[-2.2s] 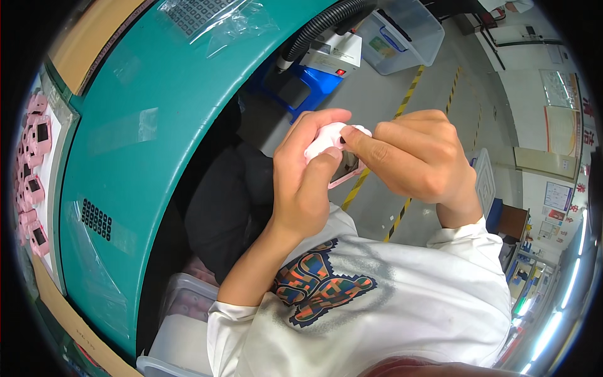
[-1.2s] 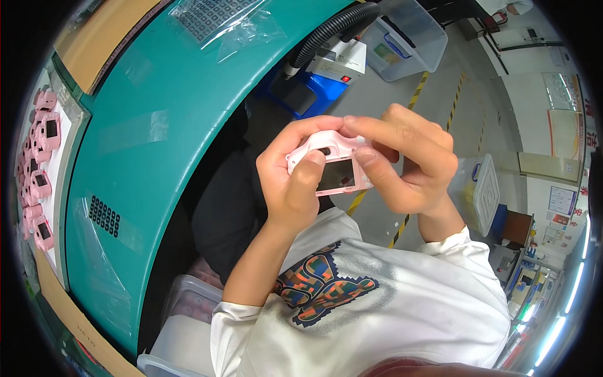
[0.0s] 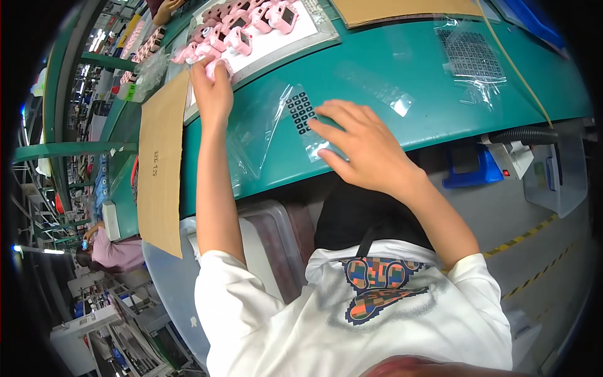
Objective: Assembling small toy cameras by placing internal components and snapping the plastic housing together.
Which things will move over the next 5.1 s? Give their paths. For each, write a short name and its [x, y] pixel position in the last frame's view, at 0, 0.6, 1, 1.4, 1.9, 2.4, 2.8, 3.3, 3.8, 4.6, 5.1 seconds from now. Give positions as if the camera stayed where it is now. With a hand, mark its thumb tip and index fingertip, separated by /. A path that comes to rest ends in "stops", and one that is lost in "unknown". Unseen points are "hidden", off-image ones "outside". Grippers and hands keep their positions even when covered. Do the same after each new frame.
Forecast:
clear sheet of black lens stickers: [301, 113] [311, 135] [316, 151] [318, 163] [312, 171] [324, 170] [327, 164] [327, 160] [326, 167] [323, 100] [323, 100]
small black lens sticker: hidden hidden hidden [330, 180] [329, 188] [335, 186] [342, 181] [342, 185] [341, 185] [393, 145] [355, 159]
left hand: [222, 64]/[217, 59] [224, 61]/[208, 58] [296, 198]/[290, 193] [324, 186]/[332, 178] [318, 194]/[330, 187] [326, 191]/[339, 187] [335, 188]/[347, 187] [330, 191]/[345, 187] [329, 193]/[342, 186] [304, 158]/[288, 163] [238, 326]/[235, 330]
right hand: [331, 148]/[325, 132] [334, 161]/[330, 146] [339, 170]/[334, 158] [338, 179]/[336, 173] [333, 191]/[330, 186] [341, 190]/[339, 185] [351, 188]/[347, 183] [349, 191]/[345, 183] [350, 188]/[344, 184] [390, 153]/[384, 145] [356, 166]/[347, 160]

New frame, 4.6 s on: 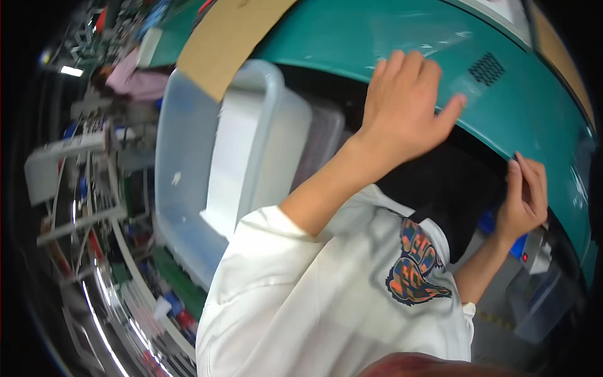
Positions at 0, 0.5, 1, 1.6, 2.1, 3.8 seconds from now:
large white paper sheet: [240, 160] [240, 160] [250, 165] [250, 166] [233, 174] hidden
small black lens sticker: [515, 157] [485, 139] [477, 137] [463, 132] [470, 127] hidden
left hand: [452, 96]/[431, 85] [217, 207]/[211, 210] [225, 223]/[228, 226] [235, 232]/[231, 232] [194, 224]/[196, 226] [85, 60]/[90, 54]
right hand: [509, 161]/[513, 152] [483, 145]/[481, 133] [469, 143]/[469, 133] [461, 138]/[461, 127] [462, 134]/[462, 122] unknown

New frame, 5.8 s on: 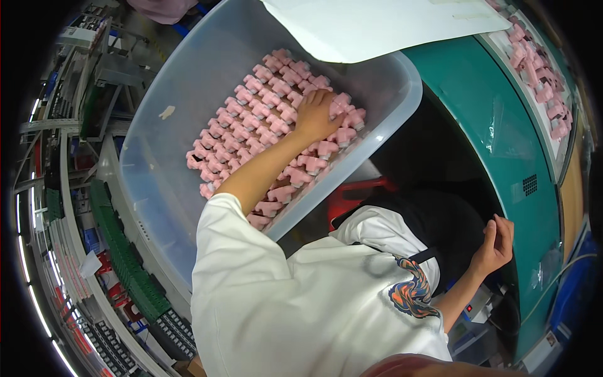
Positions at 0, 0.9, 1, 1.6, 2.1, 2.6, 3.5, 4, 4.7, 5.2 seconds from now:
pink toy camera: [339, 107] [356, 119] [356, 118] [306, 116] [420, 257] [432, 289] [499, 295] [468, 288] [482, 278] [477, 287]
small black lens sticker: [495, 218] [488, 210] [487, 208] [478, 207] [490, 235] [494, 258] [495, 277] [483, 316] [475, 319] [490, 307]
left hand: [339, 115]/[333, 101] [357, 127]/[358, 115] [357, 127]/[357, 115] [286, 113]/[311, 96] [396, 270]/[439, 240] [427, 298]/[440, 278] [508, 275]/[499, 286] [481, 276]/[476, 282] [489, 268]/[486, 276] [490, 275]/[485, 286]
right hand: [490, 222]/[494, 216] [484, 215]/[487, 208] [483, 214]/[486, 207] [475, 214]/[480, 207] [485, 239]/[492, 236] [489, 262]/[496, 260] [490, 278]/[496, 277] [478, 316]/[483, 316] [472, 319]/[476, 319] [485, 311]/[490, 309]

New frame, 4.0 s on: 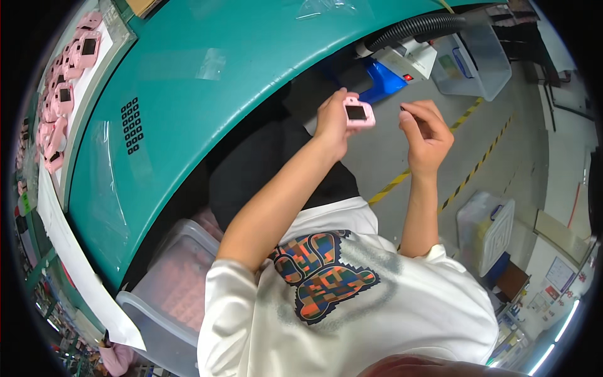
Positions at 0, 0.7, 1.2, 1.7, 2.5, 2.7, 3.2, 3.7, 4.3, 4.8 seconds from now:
pink toy camera: [358, 113] [354, 75] [343, 125] [326, 174] [319, 206] [309, 207] [180, 214] [72, 82] hidden hidden
clear sheet of black lens stickers: [132, 125] [132, 125] [132, 125] [132, 125] [132, 125] [132, 125] [132, 125] [132, 125] [151, 140] [169, 173]
small black lens sticker: [402, 108] [408, 117] [378, 113] [334, 163] [319, 190] [312, 195] hidden hidden hidden hidden
left hand: [340, 92]/[353, 96] [338, 64]/[351, 66] [324, 101]/[348, 101] [323, 188]/[339, 141] [319, 198]/[334, 165] [315, 201]/[330, 169] [176, 216]/[166, 190] [74, 87]/[71, 73] [62, 162]/[67, 160] [189, 198]/[190, 184]
right hand: [401, 118]/[402, 110] [406, 124]/[407, 117] [384, 122]/[381, 115] [357, 168]/[351, 166] [343, 190]/[334, 185] [340, 193]/[326, 185] [277, 170]/[253, 163] [233, 143]/[207, 136] [180, 164]/[160, 151] [194, 188]/[185, 184]

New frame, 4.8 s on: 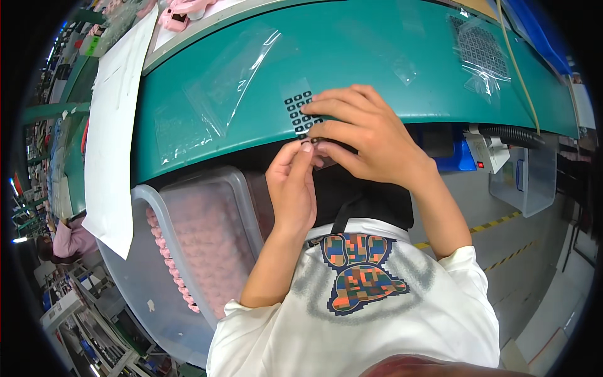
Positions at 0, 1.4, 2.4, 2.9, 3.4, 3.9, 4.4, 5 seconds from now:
pink toy camera: hidden hidden hidden [181, 245] [202, 314] [423, 189] [443, 139] [450, 135]
clear sheet of black lens stickers: [303, 116] [312, 45] stops
small black lens sticker: [315, 140] [388, 67] [405, 59] [401, 68] [391, 71] [488, 185] [494, 210] [486, 202]
left hand: [306, 148]/[315, 138] [258, 119]/[238, 104] [220, 214]/[217, 212] [184, 256]/[176, 241] [188, 342]/[188, 281] [429, 185]/[429, 172] [445, 124]/[448, 130] [451, 118]/[454, 125]
right hand: [327, 143]/[323, 134] [390, 77]/[387, 69] [408, 67]/[405, 63] [402, 76]/[401, 71] [393, 81]/[391, 74] [481, 191]/[488, 185] [490, 214]/[495, 209] [482, 206]/[486, 201]

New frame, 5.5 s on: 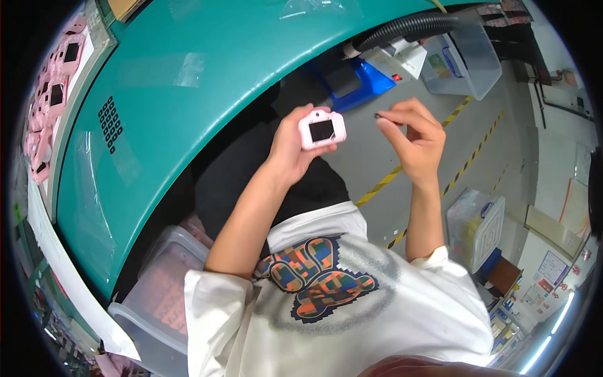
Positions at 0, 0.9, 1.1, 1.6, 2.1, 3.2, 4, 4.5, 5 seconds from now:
pink toy camera: [322, 129] [293, 214] [287, 219] [281, 243] [53, 182] [53, 87] hidden hidden hidden
clear sheet of black lens stickers: [110, 124] [110, 124] [110, 124] [110, 124] [110, 124] [109, 124] [146, 173] [142, 195] [125, 173]
small black lens sticker: [377, 116] [295, 212] [288, 216] [273, 226] hidden hidden hidden hidden hidden
small black lens sticker: hidden hidden hidden hidden hidden hidden [166, 200] [159, 215] [135, 187]
left hand: [310, 110]/[326, 110] [291, 220]/[318, 175] [289, 223]/[310, 178] [271, 233]/[283, 198] [36, 193]/[38, 168] [53, 87]/[49, 80] [178, 208]/[184, 197] [159, 224]/[160, 208] [139, 199]/[146, 181]
right hand: [381, 123]/[380, 113] [317, 206]/[314, 211] [309, 215]/[303, 217] [311, 223]/[281, 211] [149, 150]/[132, 143] [132, 151]/[126, 146] [179, 192]/[167, 190] [174, 209]/[158, 213] [151, 187]/[135, 186]

